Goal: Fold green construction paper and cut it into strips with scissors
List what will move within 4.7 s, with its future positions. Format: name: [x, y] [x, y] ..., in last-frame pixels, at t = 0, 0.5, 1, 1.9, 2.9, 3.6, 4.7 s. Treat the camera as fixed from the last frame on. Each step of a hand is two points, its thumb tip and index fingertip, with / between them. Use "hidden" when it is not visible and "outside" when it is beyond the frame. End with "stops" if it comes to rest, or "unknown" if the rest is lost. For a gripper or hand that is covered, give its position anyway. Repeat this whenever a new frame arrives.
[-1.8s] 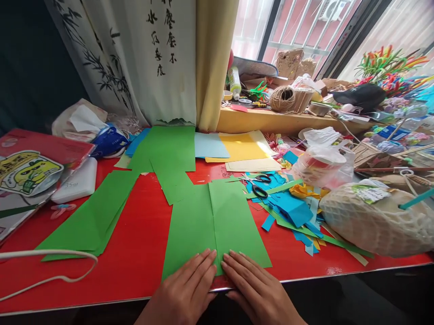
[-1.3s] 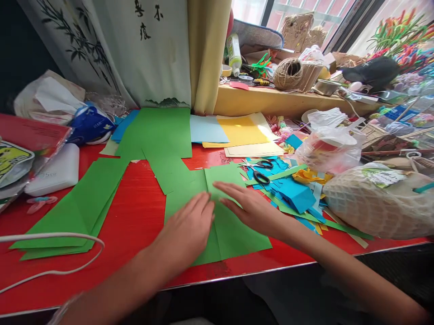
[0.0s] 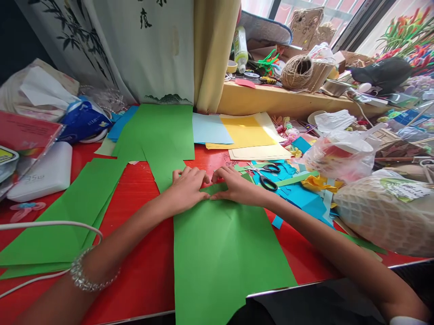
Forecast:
folded green paper sheet: [227, 253] [223, 237] [221, 252] [220, 254] [218, 217] [248, 238] [248, 224]
narrow green paper piece: [165, 162] [165, 162] [165, 162] [165, 162] [169, 170] [176, 184] [237, 219]
left hand: [208, 192]/[206, 186] [214, 173]/[208, 180] [208, 192]/[207, 195] [211, 185]/[209, 191] [187, 210]/[185, 188] [169, 221]/[149, 193] [210, 182]/[206, 172]
right hand: [210, 198]/[214, 185] [213, 172]/[216, 176] [211, 186]/[211, 192] [214, 187]/[210, 192] [203, 176]/[198, 170] [215, 182]/[200, 171] [235, 199]/[234, 175]

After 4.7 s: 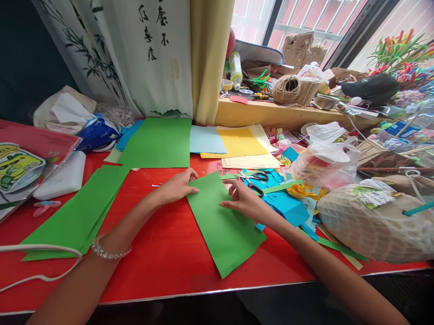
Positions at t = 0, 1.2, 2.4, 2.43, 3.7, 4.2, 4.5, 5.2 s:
folded green paper sheet: [229, 226] [227, 211] [226, 210] [226, 210] [216, 170] [216, 161] [215, 164] [202, 154]
narrow green paper piece: [221, 221] [224, 209] [224, 209] [225, 209] [214, 170] [215, 161] [214, 164] [200, 154]
left hand: [200, 188]/[198, 179] [209, 175]/[206, 172] [210, 174]/[206, 174] [210, 174]/[205, 174] [208, 174]/[205, 175] [217, 181]/[215, 180] [214, 180]/[212, 176] [203, 173]/[200, 171]
right hand: [220, 203]/[222, 182] [233, 185]/[227, 177] [233, 185]/[227, 179] [233, 185]/[227, 178] [233, 183]/[226, 175] [235, 181]/[229, 172] [234, 180]/[228, 175] [257, 187]/[256, 178]

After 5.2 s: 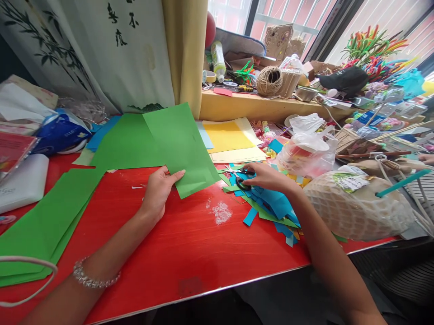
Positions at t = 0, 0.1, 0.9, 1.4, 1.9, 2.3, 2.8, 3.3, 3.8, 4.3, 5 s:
folded green paper sheet: [182, 150] [182, 149] [170, 138] [169, 136] [148, 120] [143, 114] [154, 117] [152, 114] [149, 109] [159, 113] [169, 117]
narrow green paper piece: [180, 150] [180, 149] [169, 138] [168, 136] [146, 120] [142, 114] [153, 117] [151, 114] [148, 109] [158, 113] [168, 117]
black-handled scissors: [241, 177] [241, 175] [226, 177] [229, 177] [229, 165] [218, 189] stops
left hand: [186, 171]/[183, 169] [185, 170]/[183, 168] [178, 163]/[174, 162] [175, 161]/[172, 160] [163, 154]/[161, 151] [163, 153]/[161, 150] [171, 157]/[169, 148] [171, 157]/[169, 148] [170, 156]/[168, 146] [176, 158]/[174, 150] [179, 160]/[179, 154]
right hand: [245, 181]/[243, 172] [246, 179]/[243, 174] [225, 183]/[230, 169] [236, 182]/[230, 175] [227, 178]/[222, 157] [211, 196]/[207, 189] [212, 196]/[205, 186] [212, 195]/[209, 189] [210, 196]/[214, 196] [211, 195]/[214, 196] [211, 191]/[219, 200]

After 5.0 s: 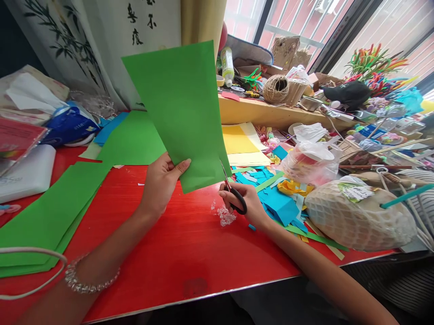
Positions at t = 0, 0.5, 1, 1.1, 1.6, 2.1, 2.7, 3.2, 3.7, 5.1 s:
folded green paper sheet: [186, 116] [193, 125] [195, 128] [196, 129] [195, 129] [200, 137] [202, 152] [206, 164] [200, 159] [199, 161]
narrow green paper piece: [184, 116] [191, 125] [193, 128] [194, 129] [193, 129] [199, 137] [201, 152] [205, 164] [200, 159] [199, 161]
black-handled scissors: [231, 191] [232, 191] [232, 190] [231, 190] [232, 190] [233, 189] [234, 189] [235, 188] [249, 173] [249, 180]
left hand: [192, 159]/[191, 153] [195, 162]/[196, 157] [198, 163]/[197, 160] [198, 164]/[197, 160] [197, 164]/[197, 159] [202, 168]/[200, 163] [202, 171]/[201, 165] [206, 173]/[202, 168] [199, 168]/[196, 163] [200, 172]/[197, 166]
right hand: [221, 192]/[227, 202] [221, 191]/[228, 204] [222, 190]/[231, 205] [222, 190]/[230, 204] [221, 190]/[228, 206] [224, 189]/[229, 204] [224, 188]/[229, 204] [224, 188]/[232, 200] [248, 172]/[233, 172] [237, 181]/[238, 191]

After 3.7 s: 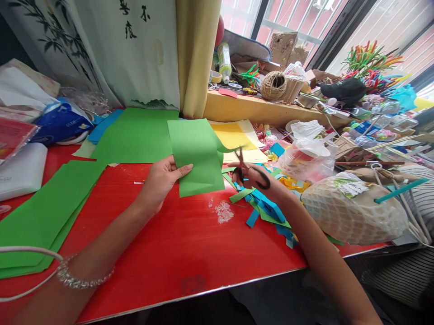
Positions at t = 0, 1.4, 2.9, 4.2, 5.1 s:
folded green paper sheet: [197, 156] [196, 159] [201, 163] [205, 170] [210, 174]
narrow green paper piece: [197, 156] [196, 159] [201, 163] [205, 170] [210, 174]
black-handled scissors: [246, 170] [245, 177] [234, 187] stops
left hand: [195, 165]/[193, 161] [196, 169]/[194, 163] [205, 172]/[203, 169] [207, 178]/[206, 174] [212, 181]/[211, 178]
right hand: [245, 169]/[230, 170] [234, 178]/[235, 188] [220, 187]/[236, 198] [220, 184]/[234, 195] [222, 181]/[236, 193]

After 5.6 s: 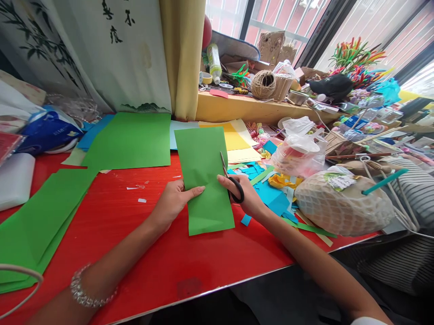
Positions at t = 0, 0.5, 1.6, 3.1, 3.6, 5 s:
folded green paper sheet: [205, 181] [207, 182] [210, 188] [199, 181] [147, 145] [188, 170]
narrow green paper piece: [205, 181] [207, 182] [211, 188] [199, 181] [148, 145] [186, 166]
black-handled scissors: [230, 181] [232, 181] [236, 180] [271, 151] [196, 226] [198, 230]
thin green paper strip: hidden hidden [230, 149] [219, 175] stops
left hand: [207, 187]/[207, 182] [209, 189]/[209, 185] [213, 194]/[213, 191] [202, 185]/[201, 183] [159, 158]/[144, 168] [175, 165]/[171, 163]
right hand: [216, 179]/[229, 192] [218, 177]/[232, 191] [221, 174]/[235, 189] [262, 144]/[257, 147] [211, 230]/[191, 214] [205, 171]/[209, 181]

